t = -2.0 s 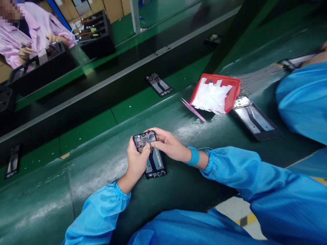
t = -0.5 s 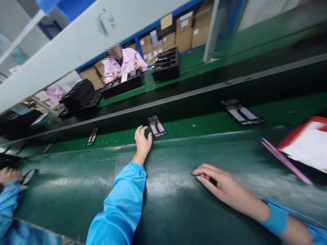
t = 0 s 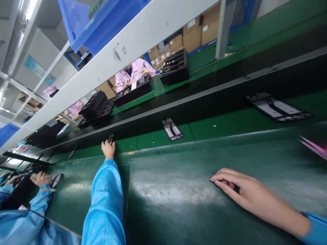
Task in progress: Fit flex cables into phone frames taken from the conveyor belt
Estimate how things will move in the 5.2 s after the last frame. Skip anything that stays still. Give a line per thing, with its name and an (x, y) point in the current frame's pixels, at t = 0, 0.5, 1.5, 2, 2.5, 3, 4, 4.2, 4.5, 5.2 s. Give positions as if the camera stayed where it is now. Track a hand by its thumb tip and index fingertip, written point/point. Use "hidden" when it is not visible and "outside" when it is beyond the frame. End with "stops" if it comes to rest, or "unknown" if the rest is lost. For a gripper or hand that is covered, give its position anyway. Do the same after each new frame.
black phone frame with flex cable: (110, 140) (117, 139) (220, 149) (222, 148) (218, 148) (218, 148) (240, 166) (239, 166) (240, 166) (229, 154)
left hand: (114, 142)/(109, 139) (121, 141)/(117, 140) (211, 160)/(210, 155) (212, 161)/(212, 154) (210, 158)/(207, 149) (203, 151)/(206, 149) (227, 170)/(215, 155) (226, 169)/(215, 157) (225, 168)/(216, 158) (207, 153)/(199, 147)
right hand: (214, 181)/(212, 185) (213, 178)/(212, 183) (223, 170)/(231, 151) (223, 170)/(218, 172) outside (229, 181)/(213, 179) (232, 171)/(223, 167) (231, 172)/(219, 166) (231, 172)/(220, 167) (249, 159)/(250, 143)

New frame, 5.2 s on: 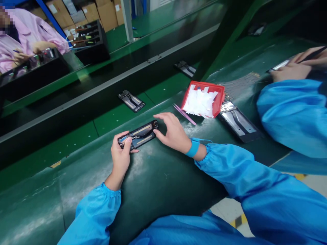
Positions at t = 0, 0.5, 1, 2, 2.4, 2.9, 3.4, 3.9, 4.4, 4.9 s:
black phone frame with flex cable: (139, 135) (148, 135) (151, 137) (141, 146) (144, 158) (141, 159) (130, 155) (120, 127) (110, 114) (110, 114)
left hand: (131, 137)/(126, 132) (136, 142)/(130, 136) (141, 147)/(134, 140) (136, 141)/(131, 132) (150, 148)/(143, 138) (146, 146)/(141, 140) (131, 138)/(128, 134) (114, 130)/(112, 124) (103, 140)/(92, 134) (110, 145)/(99, 139)
right hand: (155, 130)/(153, 118) (151, 131)/(151, 119) (142, 141)/(148, 121) (147, 144)/(149, 142) (144, 145)/(144, 139) (146, 149)/(139, 139) (140, 149)/(136, 136) (142, 134)/(137, 128) (142, 146)/(143, 148) (147, 148)/(150, 152)

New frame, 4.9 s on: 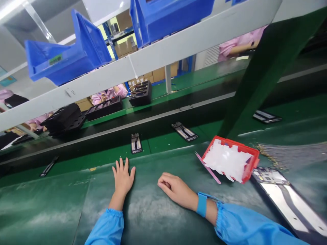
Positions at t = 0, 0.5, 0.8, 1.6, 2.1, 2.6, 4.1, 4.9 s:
left hand: (133, 167)/(127, 158) (133, 166)/(127, 157) (134, 165)/(127, 157) (135, 168)/(129, 159) (155, 176)/(159, 175) (152, 176)/(154, 177) (153, 175)/(156, 172) (153, 176)/(147, 179)
right hand: (160, 182)/(163, 188) (154, 181)/(153, 185) (155, 185)/(155, 189) (157, 184)/(159, 189) (158, 185)/(159, 188) (158, 185)/(159, 188) (159, 185)/(158, 188) (159, 186)/(156, 185)

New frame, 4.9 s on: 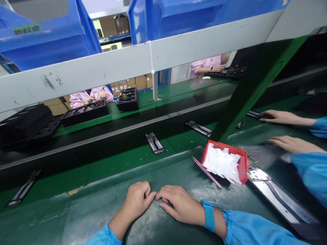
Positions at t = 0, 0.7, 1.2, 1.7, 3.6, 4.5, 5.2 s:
black phone frame with flex cable: (24, 189) (24, 189) (24, 189) (24, 189) (45, 182) (171, 178) (161, 169)
left hand: (151, 192)/(146, 197) (150, 191)/(145, 198) (150, 192)/(146, 199) (150, 192)/(146, 198) (56, 185)/(39, 187) (164, 189)/(165, 188) (162, 186)/(161, 180)
right hand: (162, 204)/(158, 203) (162, 204)/(162, 206) (162, 205)/(158, 203) (162, 205)/(157, 203) (166, 216)/(156, 197) (173, 187)/(175, 186) (169, 192)/(170, 185)

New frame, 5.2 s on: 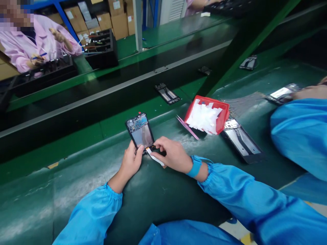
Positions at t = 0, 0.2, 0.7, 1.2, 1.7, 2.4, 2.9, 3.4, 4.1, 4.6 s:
black phone frame with flex cable: (141, 133) (148, 135) (144, 133) (153, 146) (154, 145) (157, 146) (155, 149) stops
left hand: (145, 147)/(143, 142) (148, 151)/(147, 143) (143, 145)/(138, 136) (138, 146)/(136, 135) (143, 147)/(136, 133) (150, 148)/(141, 137) (153, 153)/(146, 141) (151, 150)/(146, 142) (149, 147)/(144, 141) (152, 152)/(144, 141)
right hand: (151, 151)/(152, 145) (151, 151)/(149, 150) (198, 109)/(198, 111) (152, 161)/(143, 160) (160, 140)/(156, 142) (153, 151)/(150, 149) (155, 149)/(154, 149) (154, 149)/(153, 150) (153, 149)/(150, 148) (154, 149)/(150, 148)

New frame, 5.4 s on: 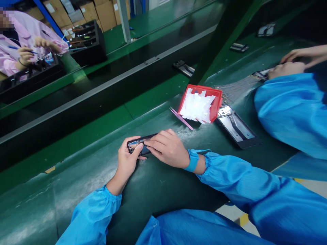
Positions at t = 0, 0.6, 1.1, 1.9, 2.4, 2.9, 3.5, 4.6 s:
black phone frame with flex cable: (147, 145) (136, 136) (141, 137) (146, 139) (142, 145) (139, 153) (141, 149) (151, 150)
left hand: (143, 144)/(138, 137) (128, 136)/(124, 132) (133, 140)/(128, 134) (141, 146)/(134, 139) (136, 140)/(132, 136) (141, 143)/(134, 135) (131, 140)/(130, 138) (145, 146)/(139, 132)
right hand: (149, 145)/(144, 144) (155, 132)/(151, 125) (155, 130)/(152, 120) (144, 141)/(150, 124) (149, 138)/(146, 133) (144, 150)/(147, 145) (148, 145)/(141, 137) (150, 148)/(143, 147)

